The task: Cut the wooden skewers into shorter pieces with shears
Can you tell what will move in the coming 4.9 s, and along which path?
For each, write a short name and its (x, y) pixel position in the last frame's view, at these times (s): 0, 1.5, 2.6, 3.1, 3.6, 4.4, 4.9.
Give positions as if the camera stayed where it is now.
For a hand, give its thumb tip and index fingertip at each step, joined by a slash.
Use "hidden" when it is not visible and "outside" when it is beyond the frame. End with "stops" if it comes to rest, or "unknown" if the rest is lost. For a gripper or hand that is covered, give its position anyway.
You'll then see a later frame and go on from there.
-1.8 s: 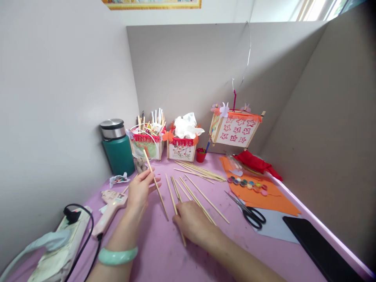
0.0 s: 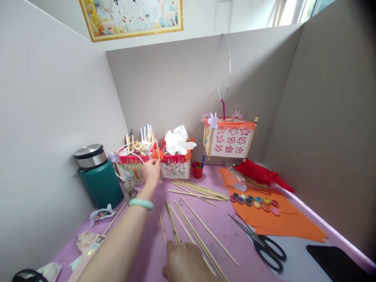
wooden skewer: (159, 159) (157, 161) (139, 171) (140, 239) (143, 241) (145, 232) (143, 232)
left hand: (159, 159)/(158, 160) (154, 150)/(157, 147) (149, 152)/(152, 151) (185, 223)/(188, 224) (186, 228)/(188, 230) (185, 229)/(185, 234) (184, 228)/(185, 233)
right hand: (174, 274)/(168, 260) (158, 141)/(156, 145) (149, 138)/(147, 147) (198, 221)/(195, 208) (197, 223)/(196, 218) (193, 227)/(195, 222) (195, 227)/(194, 225)

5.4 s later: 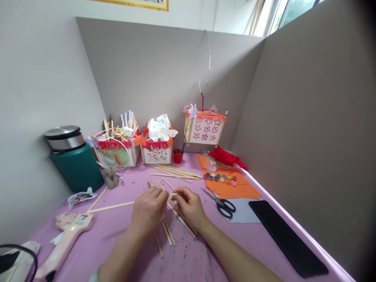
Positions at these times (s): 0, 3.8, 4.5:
wooden skewer: (130, 204) (179, 191) (117, 210)
gold-handled shears: hidden (194, 188) (187, 197)
left hand: (165, 196)/(166, 201) (180, 193)/(175, 198) (159, 186)/(162, 184)
right hand: (175, 196)/(173, 194) (190, 222)/(181, 202) unknown

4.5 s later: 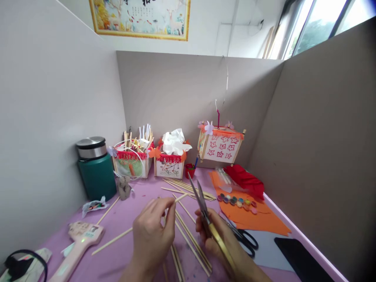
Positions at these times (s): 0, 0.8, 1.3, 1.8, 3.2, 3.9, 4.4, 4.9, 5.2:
wooden skewer: (130, 230) (135, 235) (137, 240) (138, 242) (133, 242) (134, 244) (125, 254) (133, 245) (133, 244)
gold-handled shears: (204, 224) (196, 233) (196, 234) (195, 234) (195, 231) (197, 226) (197, 230) stops
left hand: (174, 207)/(176, 204) (176, 211)/(177, 213) (176, 212)/(180, 211) (176, 212)/(179, 212) (177, 207)/(179, 209) (177, 206)/(178, 205) (175, 204)/(175, 217) (174, 205)/(175, 205) (173, 206)/(175, 208)

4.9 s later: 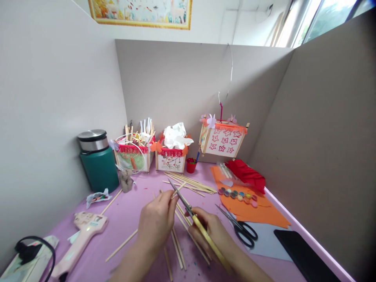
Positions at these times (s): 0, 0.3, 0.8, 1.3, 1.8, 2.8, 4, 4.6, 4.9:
wooden skewer: (135, 233) (135, 233) (178, 190) (134, 237) (133, 243) (138, 240) (177, 196) (136, 241) (176, 196)
gold-handled shears: (196, 221) (196, 221) (198, 223) (200, 223) (202, 222) (203, 224) (203, 228) (204, 224) (204, 228)
left hand: (175, 197)/(176, 197) (174, 198)/(176, 200) (174, 196)/(176, 205) (175, 197)/(175, 208) (177, 200)/(178, 204) (176, 200)/(177, 204) (176, 200)/(176, 209) stops

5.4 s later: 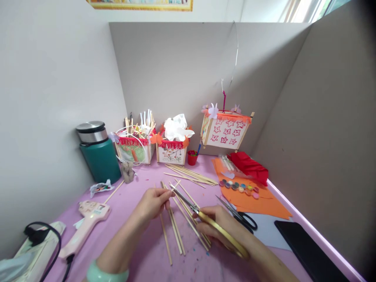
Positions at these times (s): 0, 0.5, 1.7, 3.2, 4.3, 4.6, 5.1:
wooden skewer: (175, 186) (176, 187) (136, 232) (185, 192) (182, 193) stops
left hand: (173, 190)/(174, 200) (174, 192)/(173, 203) (174, 193)/(174, 201) (182, 197)/(181, 209) (181, 197)/(182, 206) stops

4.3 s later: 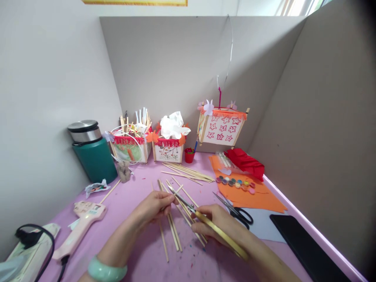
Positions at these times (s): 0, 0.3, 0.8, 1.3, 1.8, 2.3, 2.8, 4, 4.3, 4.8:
wooden skewer: (178, 190) (179, 188) (177, 190) (177, 187) (177, 187) (175, 186) (174, 187) (174, 186) (171, 186) (169, 185)
gold-handled shears: (201, 216) (202, 213) (201, 216) (201, 214) (201, 213) (201, 213) (200, 214) (200, 214) (200, 215) (203, 208)
left hand: (177, 194)/(179, 203) (176, 193)/(176, 202) (176, 193)/(178, 203) (175, 193)/(176, 203) (173, 194)/(173, 202) (173, 193)/(172, 200) (174, 192)/(173, 204) (171, 193)/(170, 201) (172, 191)/(173, 200) (170, 188)/(170, 197)
right hand: (194, 228)/(195, 228) (194, 224)/(194, 223) (194, 227)/(199, 230) (193, 225)/(200, 230) (193, 225)/(199, 228) (192, 225)/(200, 228) (193, 227)/(200, 231) (193, 225)/(199, 228) (194, 227)/(201, 230) (197, 211)/(197, 222)

